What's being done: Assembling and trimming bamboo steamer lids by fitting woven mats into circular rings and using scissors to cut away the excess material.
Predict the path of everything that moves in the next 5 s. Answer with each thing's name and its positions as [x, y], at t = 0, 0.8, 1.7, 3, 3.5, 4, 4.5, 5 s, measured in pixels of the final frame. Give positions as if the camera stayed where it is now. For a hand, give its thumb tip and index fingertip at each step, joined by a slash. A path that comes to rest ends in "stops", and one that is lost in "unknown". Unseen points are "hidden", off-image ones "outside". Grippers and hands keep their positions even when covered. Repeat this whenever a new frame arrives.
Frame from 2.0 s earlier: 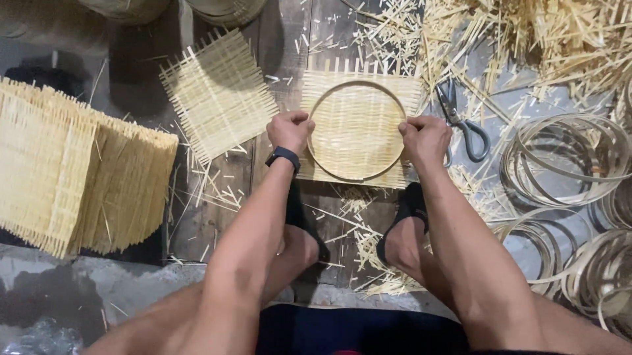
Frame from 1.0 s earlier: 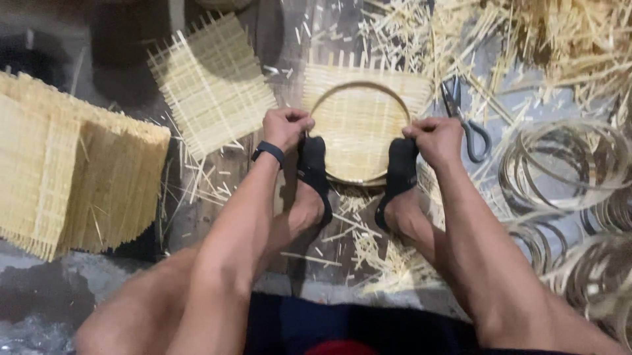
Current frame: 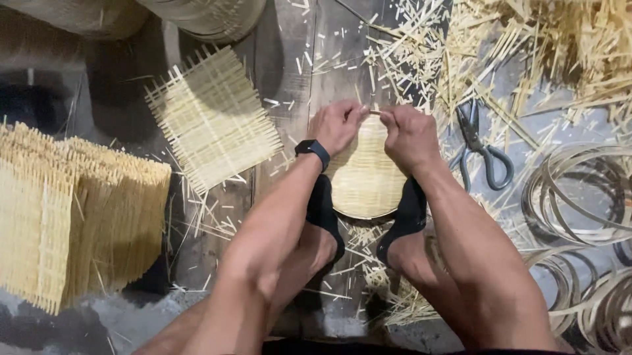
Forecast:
woven bamboo mat: [367, 170] [356, 176] [377, 152] [374, 154] [375, 153] [377, 157] [374, 164] [373, 168]
bamboo ring: [369, 165] [358, 175] [377, 153] [374, 154] [375, 155] [378, 158] [375, 164] [374, 168]
round wooden mold with handle: hidden hidden hidden [376, 154] [377, 155] [380, 160] [378, 164] [376, 169]
large metal scissors: [477, 147] [477, 147] [477, 147] [489, 166] [458, 165] [434, 158] [432, 152] [425, 146]
left hand: [365, 107]/[360, 111] [355, 110]/[346, 110] [358, 135]/[344, 104] [342, 158]/[391, 136] [395, 171]/[372, 117] [394, 181]/[361, 125] [379, 190]/[376, 129] [369, 200]/[395, 139]
right hand: [386, 121]/[382, 118] [391, 110]/[401, 116] [539, 166]/[556, 152] [458, 192]/[469, 190] [441, 186]/[451, 195] [448, 177]/[457, 170] [438, 167]/[467, 155] [440, 160]/[454, 156]

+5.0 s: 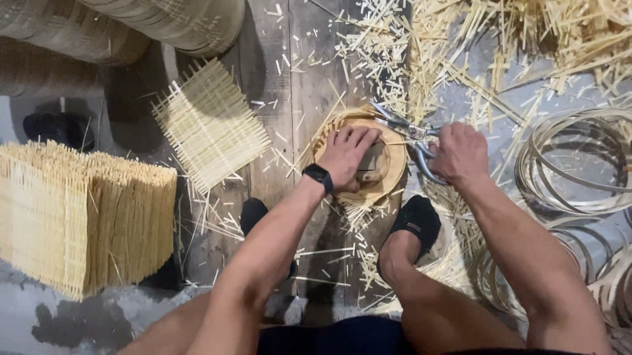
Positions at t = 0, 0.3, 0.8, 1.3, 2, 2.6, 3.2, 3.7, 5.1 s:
large metal scissors: [415, 135] [415, 138] [436, 140] [437, 158] [410, 138] [417, 144] [405, 138] [404, 137] [466, 124]
left hand: [359, 192]/[377, 130] [376, 175]/[343, 126] [368, 184]/[351, 122] [380, 180]/[347, 123] [358, 192]/[382, 138] [375, 184]/[376, 143] [365, 199]/[383, 166] [376, 182]/[341, 134] [352, 129]/[343, 117]
right hand: [431, 147]/[447, 143] [421, 158]/[451, 135] [434, 159]/[467, 137] [428, 175]/[453, 185] [419, 152]/[448, 142] [435, 159]/[451, 147] [409, 157]/[440, 139] [413, 154]/[439, 135] [444, 156]/[457, 157]

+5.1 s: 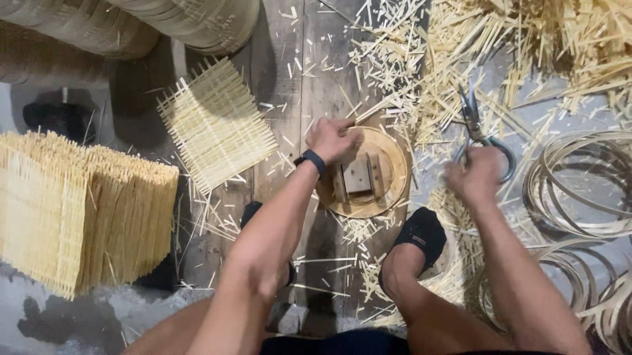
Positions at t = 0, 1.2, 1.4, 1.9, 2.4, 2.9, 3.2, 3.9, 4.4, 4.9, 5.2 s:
woven bamboo mat: hidden hidden hidden hidden hidden hidden [365, 154] [348, 118] [283, 71] [193, 6] outside
bamboo ring: [361, 172] [372, 180] [379, 179] [376, 169] [389, 146] [392, 141] [365, 154] [348, 118] [283, 71] [193, 6] outside
round wooden mold with handle: [361, 174] [370, 180] [378, 177] [376, 169] [396, 167] [395, 157] [424, 182] [460, 181] [457, 187] [447, 189] [441, 190]
left hand: [359, 134]/[350, 123] [333, 165]/[327, 161] [350, 199]/[356, 195] [346, 193]/[348, 191] [368, 164]/[368, 144] [357, 139]/[363, 129] [321, 125]/[325, 125] [340, 176]/[346, 154] outside outside outside
right hand: [450, 166]/[463, 168] [413, 189]/[410, 187] [407, 197]/[402, 202] [405, 197]/[402, 204] [385, 179]/[420, 160] [393, 175]/[419, 161] [442, 197]/[431, 172] [479, 191]/[465, 171] [476, 196]/[456, 183] [465, 197]/[456, 180] [459, 198]/[448, 180]

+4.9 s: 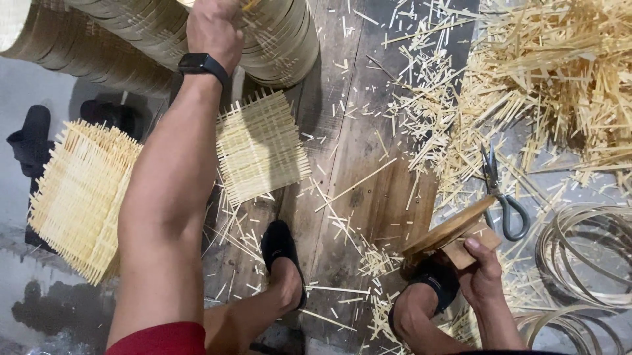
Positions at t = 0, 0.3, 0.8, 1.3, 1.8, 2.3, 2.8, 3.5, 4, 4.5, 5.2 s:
woven bamboo mat: [262, 46] [218, 1] [209, 22] hidden hidden hidden hidden hidden hidden hidden hidden
bamboo ring: [262, 46] [218, 1] [209, 22] hidden hidden hidden hidden hidden hidden hidden hidden
round wooden mold with handle: [454, 234] [449, 233] [385, 191] [379, 179] hidden hidden hidden hidden hidden hidden hidden
woven bamboo mat: [261, 148] [261, 148] [261, 148] [250, 147] [357, 170] [377, 174] stops
bamboo ring: hidden hidden hidden hidden hidden hidden hidden [446, 252] [420, 266] [407, 256] [390, 250]
left hand: [230, 23]/[234, 16] [239, 26]/[244, 14] [348, 178]/[346, 175] [265, 190]/[259, 167] [344, 209]/[355, 198] [328, 169]/[321, 161] [331, 171]/[323, 164] [396, 146]/[413, 144] [378, 159]/[385, 174] [361, 170]/[356, 174] [346, 146]/[356, 162]
right hand: [471, 242]/[464, 226] [466, 241]/[456, 225] [431, 203]/[411, 188] [422, 216]/[414, 216] [446, 195]/[431, 197] [419, 193]/[422, 192] [506, 207]/[522, 203] [566, 226]/[534, 235] [514, 187]/[489, 202] [500, 174]/[466, 184] [492, 166]/[471, 180]

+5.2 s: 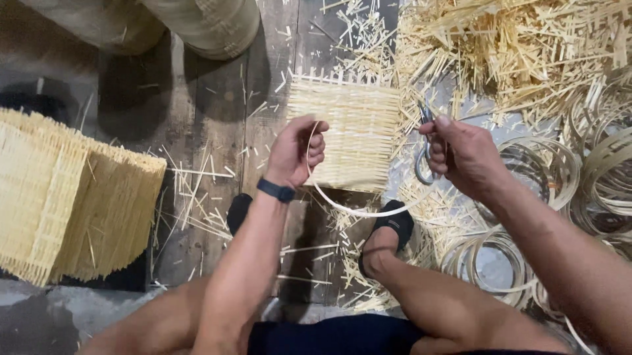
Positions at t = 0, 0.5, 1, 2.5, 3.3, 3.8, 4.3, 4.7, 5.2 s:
round wooden mold with handle: hidden hidden hidden hidden hidden hidden [351, 125] [340, 148] [344, 151]
large metal scissors: [427, 138] [427, 138] [427, 138] [427, 138] [427, 138] [427, 138] [427, 138] [435, 152] [449, 151]
woven bamboo mat: [344, 132] [344, 132] [344, 132] [344, 132] [345, 124] [342, 132] [358, 131] [349, 149] [353, 147]
bamboo ring: [363, 209] [353, 194] [333, 156] [341, 154] [341, 140] [341, 139] [350, 133] [338, 150] [343, 151]
left hand: [310, 115]/[321, 129] [291, 101]/[298, 119] [290, 151]/[287, 144] [297, 149]/[290, 145] [335, 98]/[339, 100] [338, 94]/[333, 104] [344, 150]/[355, 132] [350, 165]/[310, 136] [351, 183]/[339, 128]
right hand: [441, 117]/[424, 135] [418, 104]/[400, 125] [376, 152]/[379, 142] [385, 152]/[388, 150] [339, 144]/[343, 143] [364, 102]/[369, 115] [476, 189]/[478, 189] [416, 194]/[437, 179] [409, 181]/[412, 189]

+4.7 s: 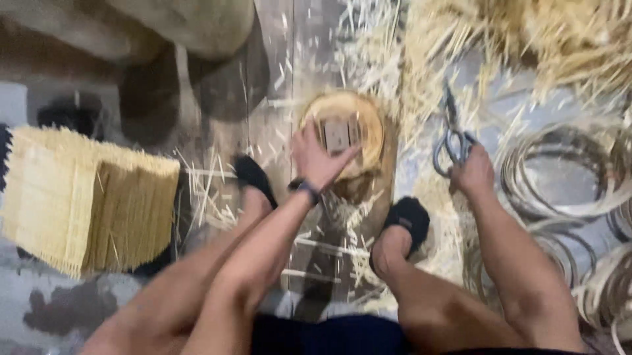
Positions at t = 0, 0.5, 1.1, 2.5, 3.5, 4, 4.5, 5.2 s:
round wooden mold with handle: [342, 133] [348, 136] [352, 152] [357, 158] [354, 158] [356, 160] [355, 155] [349, 152]
large metal scissors: [453, 130] [448, 145] [410, 164] [421, 156] [410, 151] [402, 148] [402, 148] [411, 151]
woven bamboo mat: [342, 135] [348, 135] [351, 148] [354, 153] [351, 154] [356, 158] [355, 152] [349, 150]
bamboo ring: [342, 135] [348, 136] [352, 152] [357, 158] [354, 158] [356, 160] [355, 155] [349, 152]
left hand: [355, 150]/[311, 123] [360, 169]/[340, 111] [370, 171]/[350, 119] [352, 172]/[360, 126] [371, 181]/[340, 131] [353, 183]/[362, 133] [364, 178]/[368, 131] [374, 170]/[358, 124]
right hand: [445, 177]/[471, 159] [419, 165]/[425, 174] [408, 173]/[436, 164] [434, 154]/[446, 148] [425, 165]/[447, 145] [410, 156]/[437, 142] [416, 149]/[433, 136] [413, 153]/[437, 150]

